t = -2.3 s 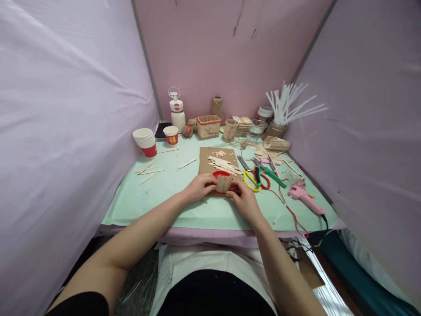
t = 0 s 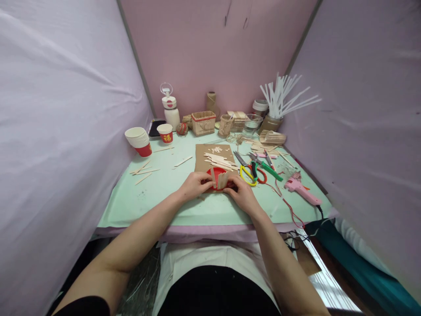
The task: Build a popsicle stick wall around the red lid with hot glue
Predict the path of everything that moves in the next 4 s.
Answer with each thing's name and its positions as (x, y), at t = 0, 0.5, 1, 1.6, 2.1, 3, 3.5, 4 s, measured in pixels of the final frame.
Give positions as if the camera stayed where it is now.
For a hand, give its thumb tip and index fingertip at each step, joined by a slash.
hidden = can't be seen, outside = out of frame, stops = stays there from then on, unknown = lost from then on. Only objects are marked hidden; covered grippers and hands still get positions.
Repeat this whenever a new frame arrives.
wooden popsicle stick: (213, 177) (205, 170) (194, 180) (192, 184) (191, 185) (190, 185) stops
scissors with yellow and red handles: (247, 170) (247, 170) (247, 170) (247, 170) (247, 170) (246, 169) (258, 164) (298, 164)
green-handled pliers: (257, 163) (257, 163) (260, 161) (260, 158) (276, 160) stops
left hand: (214, 183)/(215, 186) (210, 173)/(207, 177) (200, 180)/(198, 182) (199, 184)/(196, 184) (198, 185)/(195, 185) (197, 184)/(195, 184) (197, 185)/(195, 185) (195, 185)/(192, 185)
right hand: (226, 188)/(223, 183) (226, 187)/(225, 178) (261, 168)/(267, 163) (261, 169)/(262, 164) (253, 172)/(258, 171) (246, 173)/(249, 170) (255, 164)/(257, 170) (274, 165)/(282, 167)

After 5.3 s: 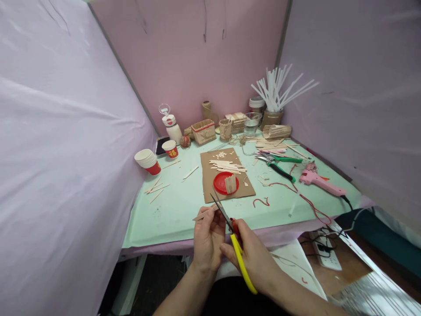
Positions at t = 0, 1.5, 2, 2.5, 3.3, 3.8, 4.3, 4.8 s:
wooden popsicle stick: (207, 213) (209, 219) (208, 223) (207, 212) (210, 208) (210, 211) (212, 214) (209, 197)
scissors with yellow and red handles: (232, 233) (236, 241) (236, 241) (253, 220) (239, 231) (239, 232) (241, 237) (264, 198)
left hand: (211, 209)/(212, 214) (217, 215)/(219, 217) (216, 216)/(216, 218) (215, 207)/(213, 211) (218, 205)/(215, 211) (218, 207)/(216, 214) (221, 210)/(220, 215) (219, 195)/(216, 198)
right hand: (222, 243)/(229, 233) (225, 246)/(234, 250) (223, 247)/(232, 252) (243, 222)/(250, 230) (229, 242)/(237, 236) (227, 245)/(238, 239) (231, 244)/(240, 244) (253, 204)/(263, 209)

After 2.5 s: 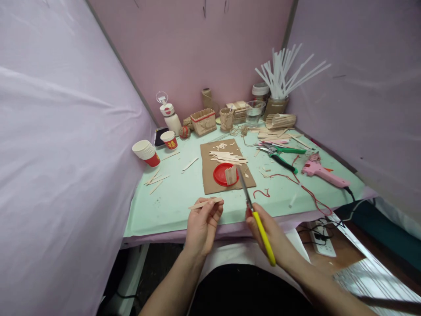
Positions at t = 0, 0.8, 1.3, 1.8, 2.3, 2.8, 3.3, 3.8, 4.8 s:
wooden popsicle stick: (206, 204) (209, 199) (209, 202) (211, 206) (208, 188) (220, 178) stops
scissors with yellow and red handles: (253, 212) (238, 222) (237, 223) (239, 228) (264, 190) (264, 160) (253, 164) (253, 166) (256, 169)
left hand: (214, 199)/(213, 202) (217, 196)/(214, 202) (217, 198)/(215, 205) (220, 202)/(220, 206) (218, 187)/(215, 189) (222, 180)/(223, 182) (224, 180)/(226, 181) (225, 179)/(227, 182) (222, 178)/(224, 182)
right hand: (243, 214)/(249, 221) (228, 233)/(236, 226) (226, 235)/(237, 230) (229, 234)/(239, 234) (253, 195)/(264, 200) (263, 167)/(268, 167) (258, 169)/(264, 166) (257, 170)/(264, 166) (308, 171)/(322, 168)

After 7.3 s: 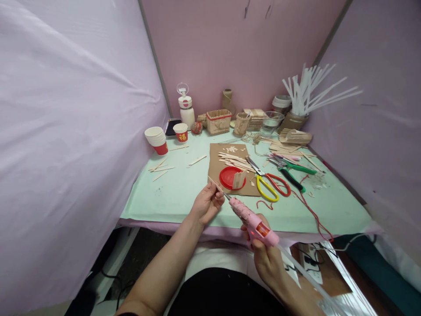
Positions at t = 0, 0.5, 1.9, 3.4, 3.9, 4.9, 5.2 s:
wooden popsicle stick: (216, 185) (216, 185) (214, 185) (216, 189) (222, 193) (220, 191) (219, 190)
pink hot glue gun: (255, 224) (256, 224) (263, 224) stops
left hand: (218, 182)/(216, 186) (219, 182)/(217, 187) (216, 181)/(216, 188) (220, 186)/(218, 194) (222, 188)/(222, 197) (220, 186)/(220, 194) (219, 186)/(219, 193)
right hand: (254, 235)/(243, 221) (252, 234)/(246, 224) (261, 235)/(248, 235) (270, 230)/(255, 241) (269, 228)/(259, 243) (268, 230)/(261, 245) (269, 231)/(261, 247)

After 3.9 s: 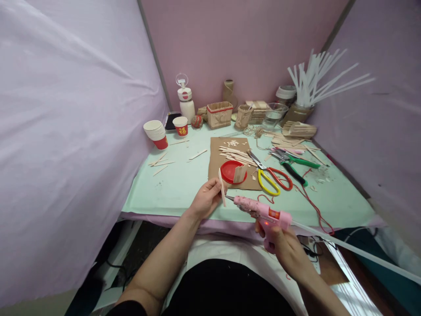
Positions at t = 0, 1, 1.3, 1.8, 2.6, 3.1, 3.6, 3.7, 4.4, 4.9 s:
wooden popsicle stick: (222, 187) (220, 185) (219, 184) (226, 192) (226, 192) (225, 179) (232, 174) stops
pink hot glue gun: (266, 215) (267, 217) (266, 217) (270, 211) (268, 212) (301, 211) (342, 179) (344, 178) (328, 178) (341, 184)
left hand: (222, 182)/(222, 191) (220, 180)/(220, 188) (220, 180)/(220, 187) (227, 187)/(226, 196) (226, 187)/(226, 195) (225, 177)/(222, 185) (226, 173)/(229, 178) stops
right hand: (269, 222)/(259, 236) (269, 224)/(261, 238) (270, 225)/(261, 240) (273, 216)/(261, 230) (271, 217)/(260, 231) (298, 214)/(281, 224) unknown

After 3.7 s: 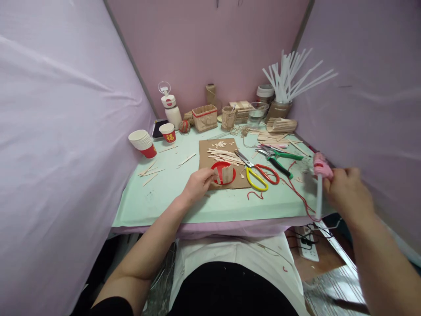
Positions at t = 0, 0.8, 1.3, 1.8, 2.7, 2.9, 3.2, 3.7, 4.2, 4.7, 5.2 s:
pink hot glue gun: (322, 168) (307, 169) (318, 174) stops
left hand: (213, 176)/(217, 179) (216, 176)/(220, 180) (216, 177)/(220, 180) (218, 176)/(222, 180) (218, 176)/(221, 180) (217, 175)/(220, 180) (218, 175)/(219, 181) (217, 175)/(219, 181) (217, 175)/(219, 181) (218, 175)/(220, 180) (224, 179)/(223, 178)
right hand: (320, 173)/(327, 174) (292, 179)/(306, 169) (256, 181)/(255, 169) (232, 178)/(228, 171) (227, 178)/(228, 175) stops

